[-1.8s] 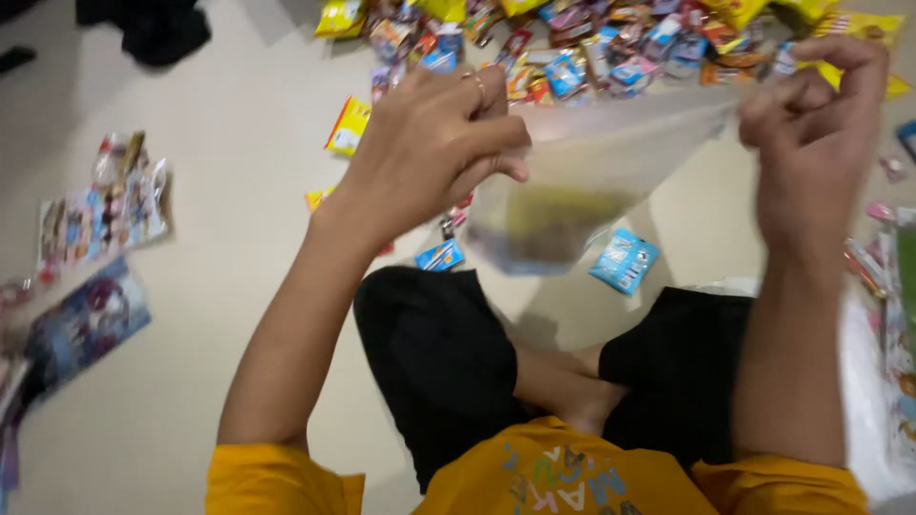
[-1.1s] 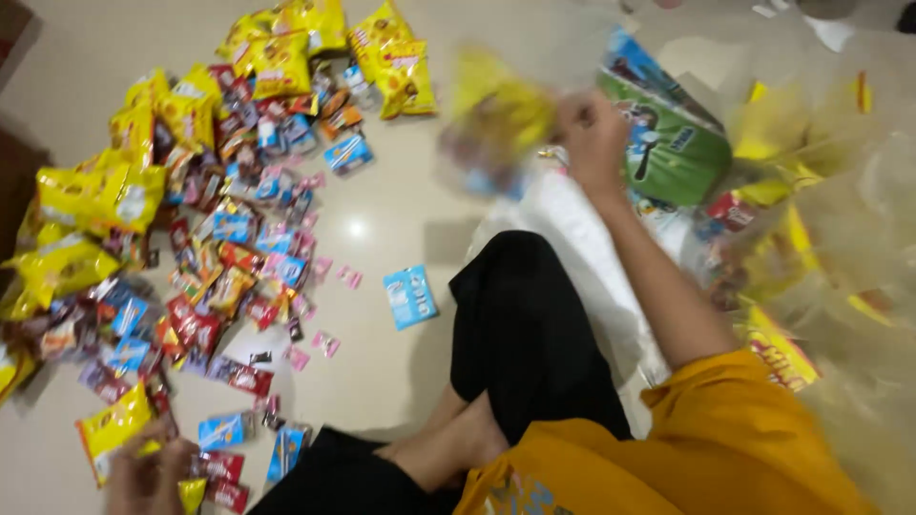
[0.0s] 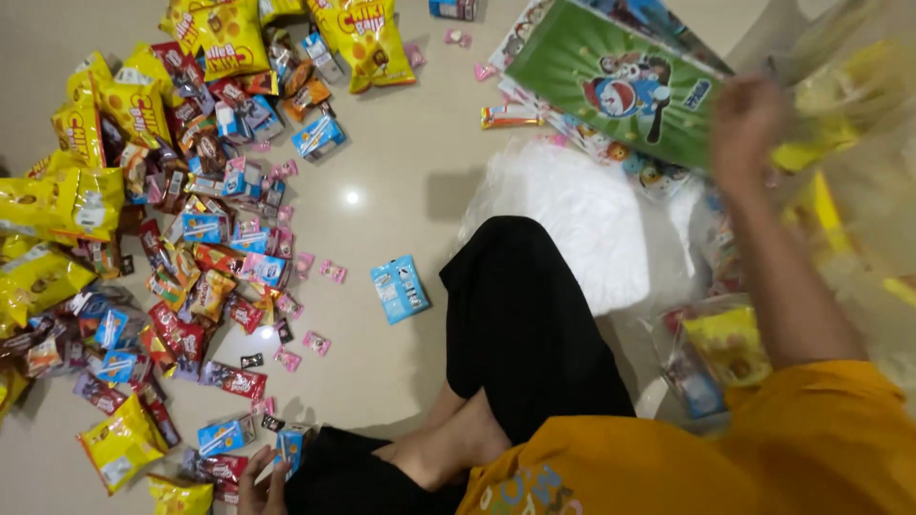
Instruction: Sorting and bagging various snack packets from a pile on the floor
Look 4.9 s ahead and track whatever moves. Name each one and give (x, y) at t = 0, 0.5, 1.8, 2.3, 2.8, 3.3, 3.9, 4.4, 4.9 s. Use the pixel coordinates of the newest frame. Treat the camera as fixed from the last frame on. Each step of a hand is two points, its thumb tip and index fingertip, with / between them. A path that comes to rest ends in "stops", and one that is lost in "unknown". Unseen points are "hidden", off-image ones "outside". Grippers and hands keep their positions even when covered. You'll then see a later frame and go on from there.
clear plastic bag: hidden (522, 188) (305, 391) (305, 429) (319, 398) (324, 352) (329, 375) (293, 363) (297, 381)
blue and pink milk carton: (265, 269) (265, 269) (265, 269) (265, 269) (265, 269) (265, 269) (245, 330) (322, 383) (302, 392)
left hand: (285, 462)/(266, 448) (285, 461)/(273, 447) outside/(136, 505) (269, 460)/(285, 444) (282, 444)/(258, 413) (314, 402)/(304, 366) (315, 399)/(303, 363) (304, 423)/(291, 384) (300, 411)/(286, 372)
right hand: (736, 84)/(735, 83) (563, 195)/(563, 192) (320, 387)/(319, 353) (327, 439)/(270, 387) (366, 396)/(319, 362) (276, 302)/(275, 288) (248, 339)/(238, 331) (337, 404)/(323, 372) (237, 342)/(253, 340)

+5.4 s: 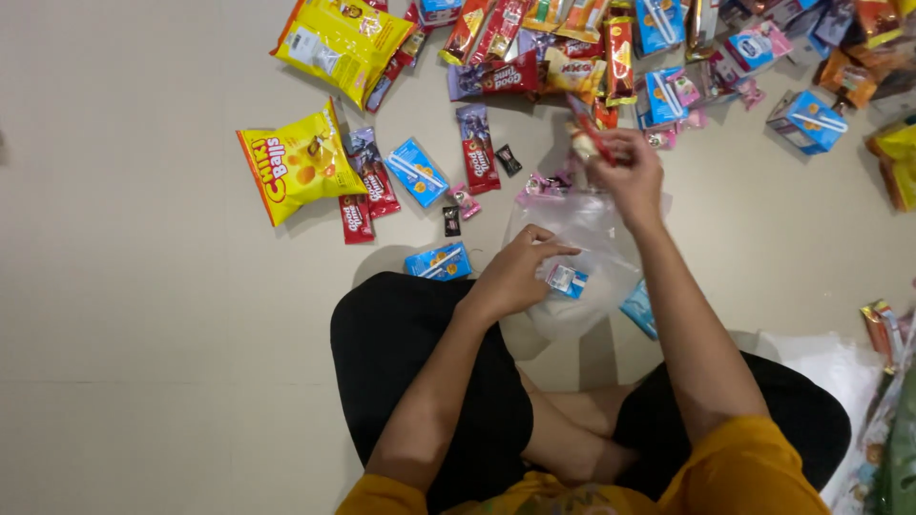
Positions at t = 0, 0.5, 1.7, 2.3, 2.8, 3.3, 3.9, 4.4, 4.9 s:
clear plastic bag: (575, 265) (583, 263) (586, 271) (565, 262) (581, 260) (579, 247) (544, 276) (541, 272) (534, 264)
blue and pink milk carton: (565, 279) (562, 294) hidden (566, 288) (566, 285) (555, 281) (539, 275) stops
red and cream snack packets: (587, 136) (608, 290) (557, 311) (562, 296) (556, 297) (561, 301) (531, 287) (534, 280) (530, 279)
orange wafer bar: (603, 138) (603, 138) (603, 138) (603, 138) (633, 153) (573, 281) hidden hidden hidden
small pink and black candies: (556, 196) (556, 196) (556, 196) (556, 196) (556, 196) (556, 196) (556, 196) (578, 180) (530, 282)
left hand: (540, 287)/(576, 256) (536, 288)/(562, 243) (546, 301)/(571, 258) (545, 287)/(572, 240) (544, 284)/(575, 233) (537, 300)/(566, 237) (517, 311)/(539, 243) (520, 305)/(537, 242) (516, 306)/(534, 232)
right hand: (593, 161)/(601, 133) (652, 287)/(638, 270) (584, 300)/(583, 306) (608, 156)/(622, 136) (624, 168)/(636, 168) (589, 286)/(585, 279) (572, 229)/(561, 230) (570, 188)/(572, 170) (530, 290)/(514, 257)

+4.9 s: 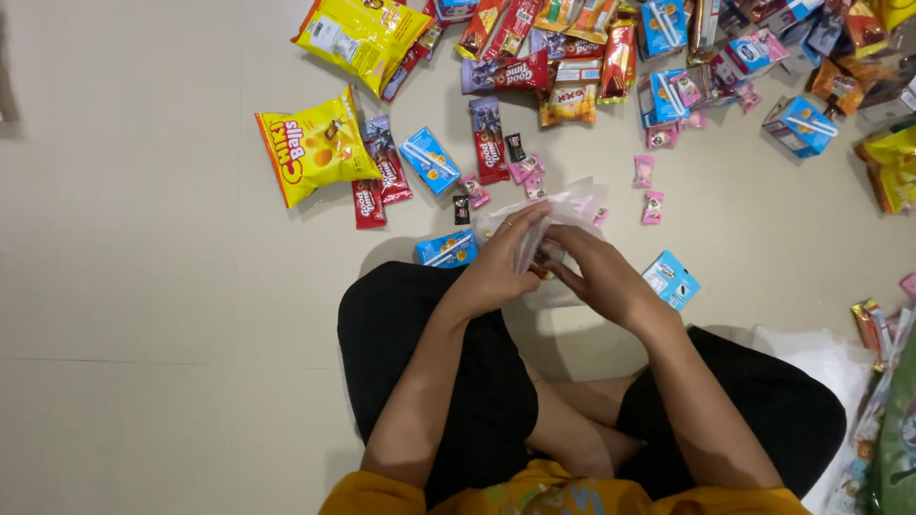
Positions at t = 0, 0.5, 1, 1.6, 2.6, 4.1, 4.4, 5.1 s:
clear plastic bag: (551, 240) (557, 244) (568, 239) (549, 253) (572, 259) outside outside outside
yellow Chiki Balls bag: (315, 146) (315, 146) (315, 146) (313, 143) (585, 271) hidden outside outside
blue and pink milk carton: (552, 252) (549, 250) (550, 252) (562, 268) hidden hidden hidden hidden
red and cream snack packets: (547, 255) (544, 252) (547, 258) (557, 270) hidden hidden hidden hidden
left hand: (532, 281)/(551, 209) (533, 267)/(561, 211) (518, 259)/(568, 214) (334, 175)/(292, 131) (550, 297)/(539, 254) (462, 273)/(467, 243) unknown
right hand: (547, 265)/(531, 233) (604, 238)/(639, 255) (636, 263)/(605, 229) (612, 266)/(603, 245) (637, 283)/(629, 243) outside outside outside

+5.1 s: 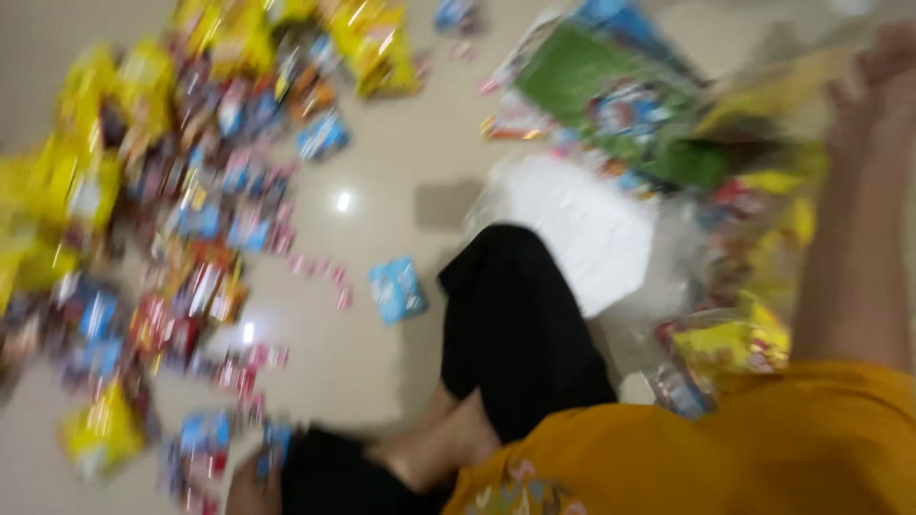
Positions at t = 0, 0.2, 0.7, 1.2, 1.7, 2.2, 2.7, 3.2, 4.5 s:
clear plastic bag: (780, 100) (761, 106) (712, 122) hidden hidden hidden hidden hidden hidden
clear plastic bag: hidden hidden (532, 200) (378, 225) (344, 342) (363, 359) (399, 358) (385, 369) (297, 339)
yellow Chiki Balls bag: (759, 103) (747, 109) (716, 126) hidden hidden hidden hidden hidden hidden
right hand: (895, 46)/(889, 35) (678, 97)/(664, 93) (549, 177)/(551, 168) (422, 251)/(413, 224) (391, 381)/(375, 372) (385, 380)/(378, 378) (371, 414)/(347, 380) (396, 359)/(367, 363) (258, 257)/(222, 233)

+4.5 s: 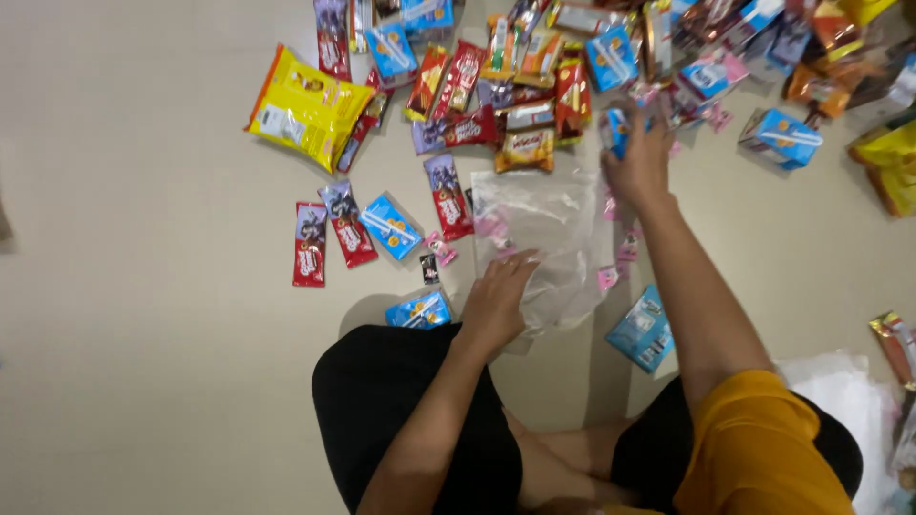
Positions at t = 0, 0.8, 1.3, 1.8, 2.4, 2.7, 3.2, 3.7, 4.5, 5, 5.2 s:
clear plastic bag: (537, 250) (555, 253) (554, 255) (556, 256) (541, 272) (552, 261) stops
blue and pink milk carton: (623, 132) (552, 314) (545, 302) stops
small pink candies: (611, 209) (611, 209) (634, 211) (618, 248) (540, 279) (540, 279) (540, 279) (540, 279) (540, 279) (540, 279) hidden
small black candy: (477, 201) (477, 201) (477, 201) (477, 201) (477, 201) (477, 201) (476, 215) (574, 300) stops
red and purple Good Time packet: (448, 196) (448, 196) (448, 196) (448, 196) (448, 196) (448, 196) (448, 196) (448, 196) (448, 196) (490, 231) (564, 296)
blue milk carton with straw: (391, 227) (391, 227) (391, 227) (391, 227) (391, 227) (391, 227) (391, 227) (391, 227) (368, 231) stops
left hand: (510, 310)/(541, 263) (504, 322)/(537, 274) (512, 306)/(530, 248) (514, 272)/(511, 250) (504, 278)/(502, 262) (466, 242)/(455, 220) (487, 228)/(487, 216) (502, 298)/(509, 286) (400, 242)/(410, 192) (491, 241)/(483, 217) (543, 299)/(550, 285)
right hand: (605, 153)/(624, 101) (556, 330)/(543, 289) (619, 219)/(613, 197) (597, 254)/(619, 224) (528, 207)/(509, 192) (527, 212)/(510, 196) (670, 343)/(664, 324) (646, 345)/(668, 298) stops

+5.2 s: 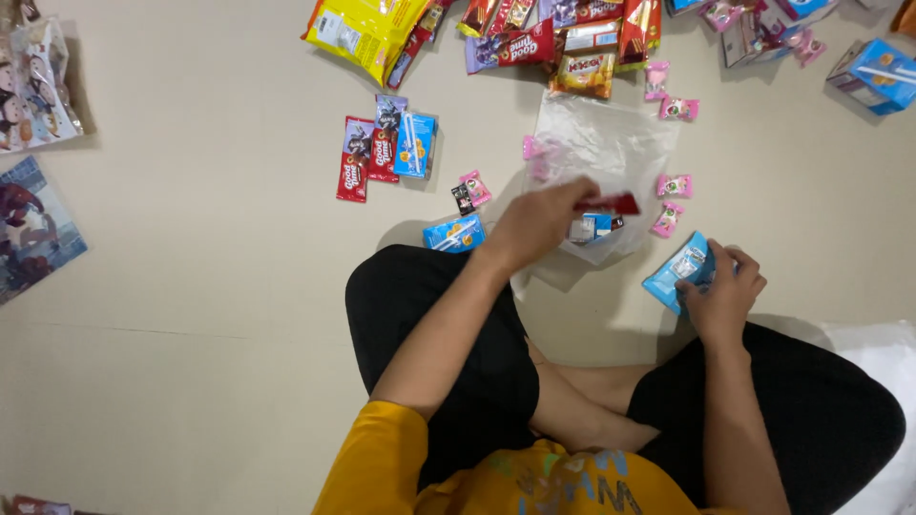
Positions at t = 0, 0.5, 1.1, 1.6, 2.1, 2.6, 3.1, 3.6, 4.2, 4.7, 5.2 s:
clear plastic bag: (601, 179) (601, 179) (601, 179) (601, 179) (601, 179) (601, 179) (573, 191) (591, 199) (596, 240) (582, 223) (583, 214)
brown snack packet: hidden hidden (573, 77) (592, 205) (592, 205) (592, 205) (572, 223) (569, 212) (571, 233) (556, 214) (555, 198)
red and gold wafer bar: (635, 29) (635, 29) (635, 29) (635, 29) outside (608, 199) (571, 215) (574, 225) hidden hidden hidden
red and purple Good Time packet: (511, 49) (511, 49) (462, 103) (465, 114) stops
left hand: (582, 211)/(591, 198) (543, 92)/(567, 54) (573, 78)/(580, 56) (626, 182)/(609, 173) (636, 52)/(631, 18) (582, 211)/(586, 197) (529, 225)/(523, 218) (513, 215)/(531, 194) (518, 260)/(554, 216) (517, 250)/(535, 212) (521, 241)/(534, 213)
right hand: (681, 286)/(711, 242) (678, 286)/(712, 240) (679, 287)/(713, 243) (692, 285)/(715, 238) (706, 261)/(719, 227) (650, 232)/(653, 200) (613, 199)/(618, 200) (671, 219)/(645, 176) (692, 188)/(700, 167) (653, 210)/(661, 182) (689, 159)/(698, 134)

